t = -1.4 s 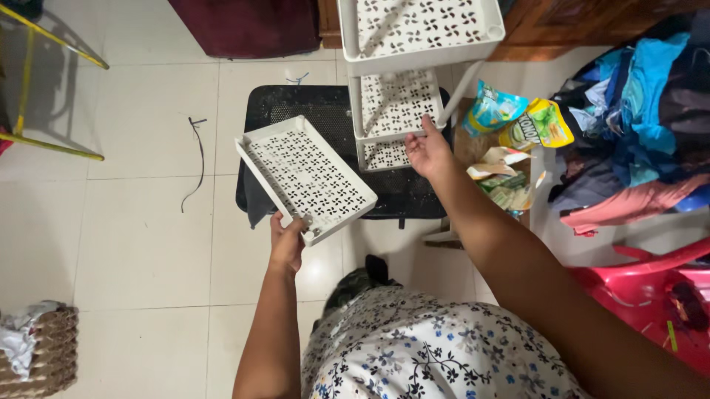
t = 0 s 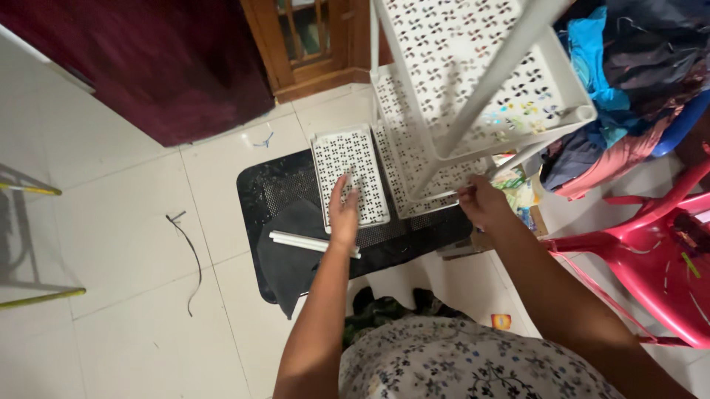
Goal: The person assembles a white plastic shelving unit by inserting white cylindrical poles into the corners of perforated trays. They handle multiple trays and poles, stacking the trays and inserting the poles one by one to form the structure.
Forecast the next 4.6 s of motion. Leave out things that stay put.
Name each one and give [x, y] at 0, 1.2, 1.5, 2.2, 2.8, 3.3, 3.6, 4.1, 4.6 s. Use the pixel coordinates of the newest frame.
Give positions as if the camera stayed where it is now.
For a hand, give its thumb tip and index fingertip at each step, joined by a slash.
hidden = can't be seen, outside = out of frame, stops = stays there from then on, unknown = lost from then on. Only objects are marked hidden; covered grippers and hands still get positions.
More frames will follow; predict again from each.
white perforated tray: [472, 61] [499, 37] [506, 41] [481, 108] stops
white plastic pole: [499, 69] [346, 23] [320, 101] [275, 237] [319, 257] [313, 248] [311, 249] [309, 252] [320, 239]
bunch of white plastic poles: [311, 243] [311, 243] [311, 243] [311, 243] [311, 243] [305, 237] [304, 237] [306, 239] [319, 227]
left hand: [356, 193]/[344, 178] [415, 81]/[424, 103] [337, 12]/[354, 8] [287, 235]/[297, 233] [330, 253]/[319, 252] [337, 252]/[326, 244] [336, 272]/[322, 248] [337, 276]/[316, 255] [360, 272]/[336, 251]
right hand: [470, 176]/[471, 182] [429, 164]/[439, 156] [418, 164]/[436, 156] [430, 199]/[432, 192] [375, 267]/[361, 260] [358, 270]/[341, 256] [361, 269]/[344, 257] [357, 269]/[342, 255] [378, 261]/[364, 242]

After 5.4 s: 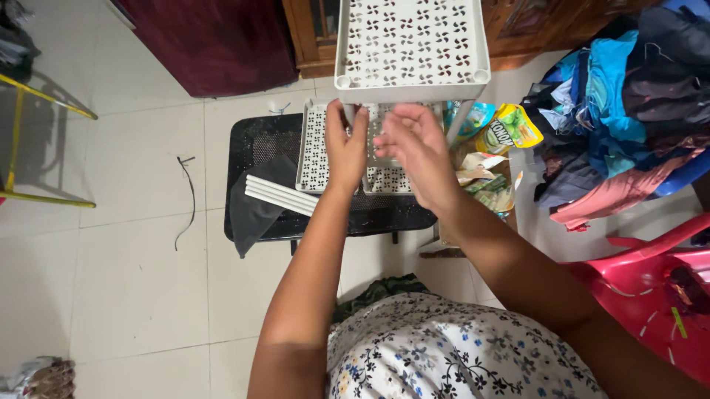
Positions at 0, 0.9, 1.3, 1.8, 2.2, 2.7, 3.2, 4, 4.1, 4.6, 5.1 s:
white perforated tray: [410, 35] [420, 27] [419, 24] [408, 18] [424, 17] [420, 18] [452, 10] [430, 16] [433, 14] outside [563, 5]
white plastic shelving unit: [386, 155] [387, 146] [390, 163] [380, 146] [416, 154] [416, 157] [418, 160] [393, 133] [399, 128] [414, 118] [431, 119]
left hand: [363, 111]/[355, 100] [377, 111]/[381, 117] [375, 126]/[362, 121] [471, 102]/[462, 73] [451, 96]/[447, 92] [442, 98]/[437, 94] [453, 96]/[450, 88] [446, 140]/[446, 144] [438, 140]/[434, 149] [384, 99]/[384, 107] [358, 80]/[359, 80]
right hand: [393, 121]/[395, 111] [407, 86]/[405, 85] [404, 118]/[399, 114] [454, 105]/[458, 91] [436, 113]/[429, 111] [432, 118]/[424, 115] [429, 127]/[425, 111] [467, 38]/[455, 34] [474, 36]/[464, 29] [468, 37]/[462, 28] [481, 132]/[485, 125]

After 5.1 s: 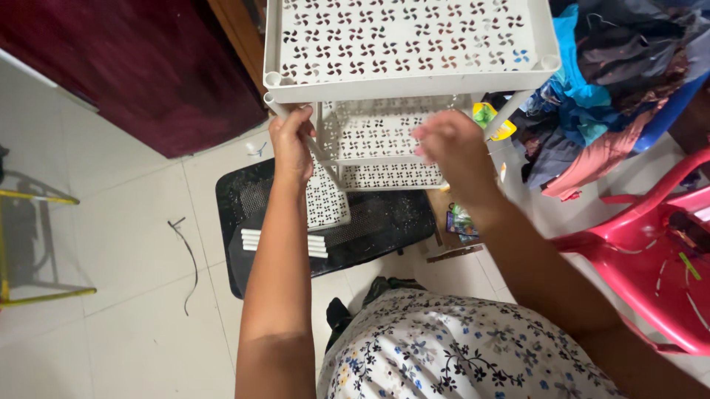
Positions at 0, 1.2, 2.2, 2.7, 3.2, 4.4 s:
white perforated tray: [405, 28] [405, 28] [394, 51] [360, 59] [363, 54] [340, 55]
white plastic shelving unit: [383, 131] [363, 107] [386, 170] [371, 182] [348, 172] [387, 187]
left hand: [306, 110]/[306, 110] [364, 133]/[384, 123] [363, 132]/[364, 130] [343, 145]/[349, 150] [418, 126]/[401, 103] [396, 109]/[388, 108]
right hand: [428, 135]/[431, 127] [373, 152]/[374, 120] [406, 94]/[395, 94] [373, 109]/[366, 111] [424, 127]/[451, 109] [379, 124]/[379, 131]

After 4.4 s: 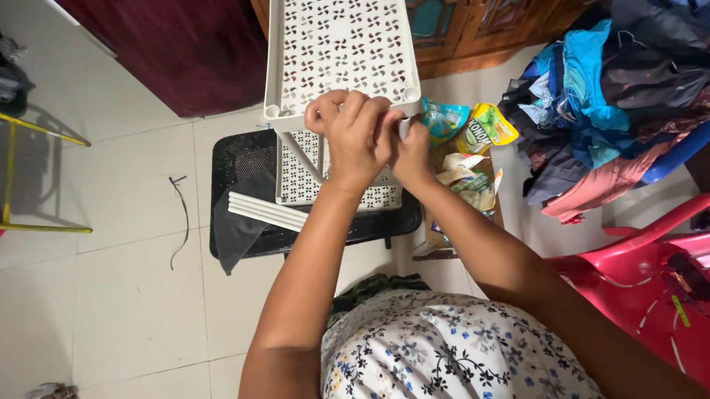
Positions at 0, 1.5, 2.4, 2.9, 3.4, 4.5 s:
white perforated tray: [342, 47] [360, 45] [407, 40] [439, 55] [463, 45] [449, 58]
white plastic shelving unit: [379, 186] [375, 152] [401, 150] [402, 149] [400, 142] [385, 146]
left hand: [397, 109]/[388, 107] [314, 121]/[334, 146] [360, 106]/[398, 102] [350, 96]/[376, 107] [342, 76]/[346, 76] [328, 61]/[325, 46]
right hand: [382, 121]/[381, 128] [428, 85]/[409, 50] [491, 77]/[472, 64] [503, 133]/[497, 130] [334, 34]/outside [341, 85]/[345, 56]

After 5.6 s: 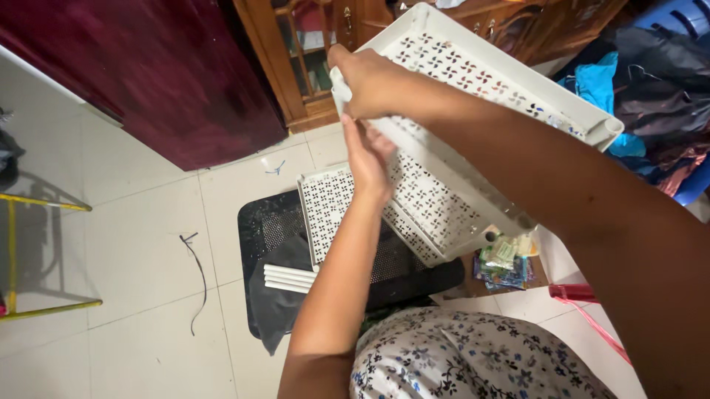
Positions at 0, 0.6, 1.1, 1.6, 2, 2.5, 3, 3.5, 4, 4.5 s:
white perforated tray: [472, 100] [419, 132] [383, 121] [284, 155] [298, 202] [341, 191] [344, 196] [340, 190] [338, 196] [338, 196]
white plastic pole: hidden hidden hidden hidden hidden [459, 204] [459, 204] [459, 204] [459, 204] [445, 189]
left hand: [347, 119]/[373, 114] [333, 98]/[337, 98] [296, 91]/[309, 86] [214, 156]/[222, 131] [245, 204]/[242, 191] [278, 227]/[282, 225] [296, 238]/[302, 234] [331, 226]/[335, 219] [420, 239]/[404, 209] [426, 228]/[419, 206]
right hand: [349, 112]/[340, 67] [459, 79]/[467, 45] [436, 82]/[427, 70] [381, 153]/[379, 116] [375, 211]/[390, 210] [386, 230]/[381, 231] [377, 235]/[376, 239] [383, 239]/[381, 237] [440, 246]/[447, 247] [400, 200]/[427, 211]

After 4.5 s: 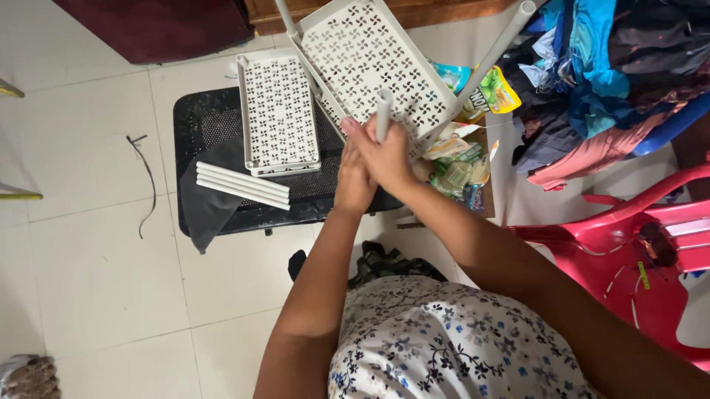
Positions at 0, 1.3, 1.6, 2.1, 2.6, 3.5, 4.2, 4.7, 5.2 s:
white plastic shelving unit: [372, 72] [372, 72] [372, 72] [372, 72] [372, 72] [372, 72] [371, 78] [359, 80] [346, 85]
white plastic pole: [383, 116] [371, 143] [338, 39] [351, 83] [261, 191] [267, 182] [243, 179] stops
left hand: [377, 161]/[372, 136] [371, 167]/[369, 141] [382, 171]/[374, 155] [385, 175]/[363, 143] [287, 200]/[296, 195] [287, 222]/[291, 219] [402, 161]/[392, 143] [370, 167]/[370, 149] [387, 168]/[384, 147]
right hand: [347, 127]/[374, 142] [347, 142]/[363, 160] [293, 65]/[341, 92] [349, 123]/[347, 115] [303, 209]/[292, 192] [318, 205]/[318, 191] [461, 100]/[494, 93] [409, 123]/[411, 120] [370, 127]/[393, 145]

